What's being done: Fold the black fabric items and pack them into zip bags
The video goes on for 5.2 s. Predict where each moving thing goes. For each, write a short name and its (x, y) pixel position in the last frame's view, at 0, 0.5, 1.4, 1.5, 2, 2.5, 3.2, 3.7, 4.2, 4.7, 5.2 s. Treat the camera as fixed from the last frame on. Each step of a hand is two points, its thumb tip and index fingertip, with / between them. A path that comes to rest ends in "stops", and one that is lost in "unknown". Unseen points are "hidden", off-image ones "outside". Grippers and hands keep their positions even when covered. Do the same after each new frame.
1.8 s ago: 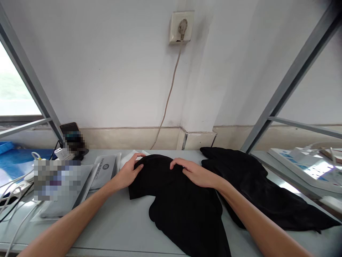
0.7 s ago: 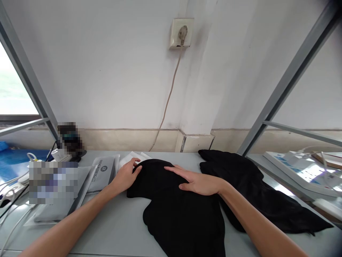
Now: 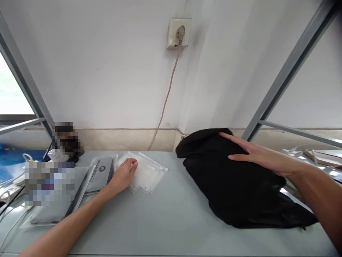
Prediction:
black fabric balaclava: (231, 175) (246, 190) (240, 186) stops
black fabric balaclava: (99, 175) (99, 175) (99, 175) (99, 175) (99, 175) (94, 174) (122, 169) (143, 177) (169, 165) (169, 170) (172, 214)
frosted ROCKBROS zip bag: (99, 175) (99, 175) (99, 175) (99, 175) (99, 175) (94, 173) (123, 161) (143, 177) (169, 165) (169, 170) (170, 214)
stack of empty frosted zip bags: (144, 172) (144, 172) (142, 175) (143, 176) (141, 178) (138, 178) (138, 178) (138, 178) (138, 177) (126, 175) (120, 172)
left hand: (136, 162)/(137, 164) (144, 175)/(143, 168) (141, 173)/(141, 169) (140, 172)/(139, 166) (128, 162)/(125, 159) (113, 166)/(116, 167) (127, 157)/(127, 161) (152, 177)/(154, 184) (150, 179)/(154, 174) (146, 173)/(146, 181) (156, 179)/(150, 185)
right hand: (226, 154)/(220, 136) (228, 168)/(227, 153) (158, 171)/(155, 170) (158, 172)/(156, 171) (156, 175)/(153, 173) (155, 175)/(152, 173) (154, 177)/(148, 173) (155, 171)/(154, 178) (177, 154)/(174, 153) (175, 155)/(173, 155) (157, 173)/(164, 182)

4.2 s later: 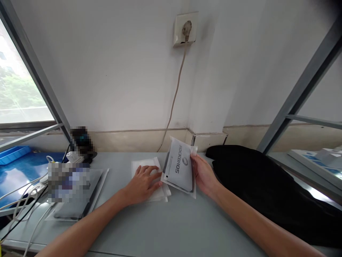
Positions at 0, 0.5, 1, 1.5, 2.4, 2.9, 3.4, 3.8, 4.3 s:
black fabric balaclava: (180, 168) (180, 173) (184, 222) (162, 189) (170, 199) (167, 202) (170, 191) (170, 172) (182, 160)
frosted ROCKBROS zip bag: (180, 168) (180, 173) (183, 222) (161, 189) (167, 200) (164, 202) (164, 193) (164, 173) (132, 175)
stack of empty frosted zip bags: (149, 179) (136, 176) (131, 180) stops
left hand: (161, 181)/(165, 176) (157, 174)/(157, 183) (167, 181)/(161, 187) (146, 155)/(142, 164) (151, 159)/(147, 169) (152, 161)/(148, 171) (146, 154)/(146, 165) (155, 163)/(157, 169) (128, 161)/(127, 155)
right hand: (189, 155)/(186, 154) (186, 156)/(184, 156) (167, 175)/(175, 185) (174, 170)/(179, 179) (174, 176)/(171, 178) (170, 188)/(167, 185) (171, 182)/(174, 183) (170, 170)/(165, 166) (184, 157)/(182, 150)

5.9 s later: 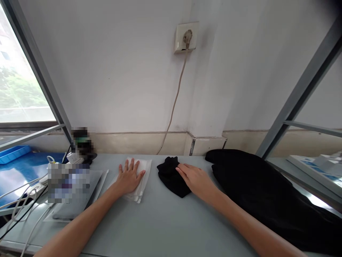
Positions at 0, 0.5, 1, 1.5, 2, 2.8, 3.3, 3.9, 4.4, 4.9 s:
black fabric balaclava: (175, 176) (181, 190) (175, 188) (176, 192) (174, 195) (188, 204) (188, 203) (184, 217) (182, 217) (186, 214)
left hand: (144, 171)/(138, 162) (144, 171)/(138, 162) (145, 168)/(153, 162) (152, 185)/(164, 183) (157, 188)/(163, 170) (163, 191)/(168, 185) (168, 212)/(171, 201) (167, 195)/(171, 190) (166, 206)/(169, 178) (166, 203)/(166, 173)
right hand: (178, 168)/(181, 178) (195, 157)/(194, 157) (169, 200)/(173, 199) (178, 170)/(182, 174) (178, 172)/(179, 174) (194, 158)/(199, 151) (179, 170)/(174, 160) (183, 167)/(182, 165) (186, 170)/(183, 170) (186, 164)/(188, 158)

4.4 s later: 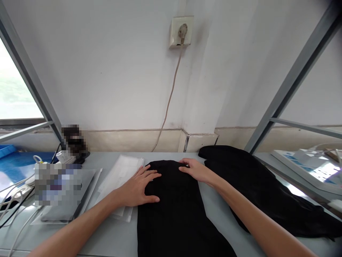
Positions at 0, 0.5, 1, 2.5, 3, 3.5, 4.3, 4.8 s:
black fabric balaclava: (175, 213) (179, 210) (176, 209) (174, 201) (255, 177) (257, 191) stops
left hand: (160, 203)/(163, 176) (160, 200)/(160, 171) (156, 183)/(156, 169) (152, 176)/(149, 164) (152, 175)/(150, 165) (151, 174)/(151, 166) (97, 173)/(106, 171) (97, 176)/(101, 172)
right hand: (180, 167)/(177, 167) (180, 161)/(182, 155) (179, 169)/(182, 166) (181, 185)/(169, 159) (245, 159)/(235, 131) (234, 163)/(225, 158) (184, 167)/(181, 173) (183, 169)/(182, 174)

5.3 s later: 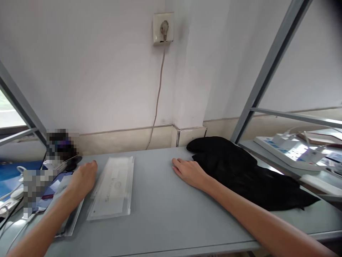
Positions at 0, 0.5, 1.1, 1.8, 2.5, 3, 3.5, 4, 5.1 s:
black fabric balaclava: (65, 204) (124, 200) (173, 200) (163, 214) (138, 177) (147, 200) (149, 179) hidden (156, 168)
frosted ROCKBROS zip bag: (65, 203) (122, 199) (172, 199) (160, 213) (135, 177) (143, 196) (145, 178) (132, 158) (112, 186)
left hand: (90, 169)/(93, 170) (133, 158)/(134, 160) (159, 173)/(153, 157) (157, 172)/(149, 182) (130, 149)/(126, 158) (141, 157)/(144, 162) (145, 157)/(147, 161) (125, 144)/(126, 144) (127, 183)/(129, 168)
right hand: (175, 166)/(176, 167) (175, 166)/(174, 165) (156, 168)/(157, 175) (155, 170)/(161, 179) (159, 166)/(160, 172) (154, 194)/(152, 194) (156, 174)/(152, 176) unknown

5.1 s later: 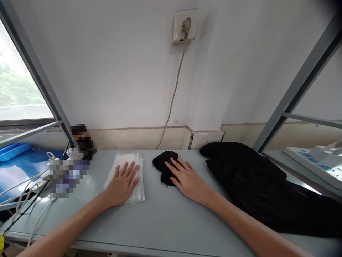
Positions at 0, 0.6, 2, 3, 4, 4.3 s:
black fabric balaclava: (167, 167) (169, 174) (176, 172) (166, 187) (179, 193) (175, 174)
left hand: (137, 178)/(139, 164) (137, 176)/(140, 166) (149, 178)/(154, 174) (127, 146)/(129, 151) (140, 170)/(142, 157) (135, 161)/(133, 154)
right hand: (171, 177)/(166, 163) (173, 164)/(170, 169) (175, 194)/(169, 172) (184, 190)/(181, 199) (184, 174)/(184, 170) (189, 161)/(190, 160)

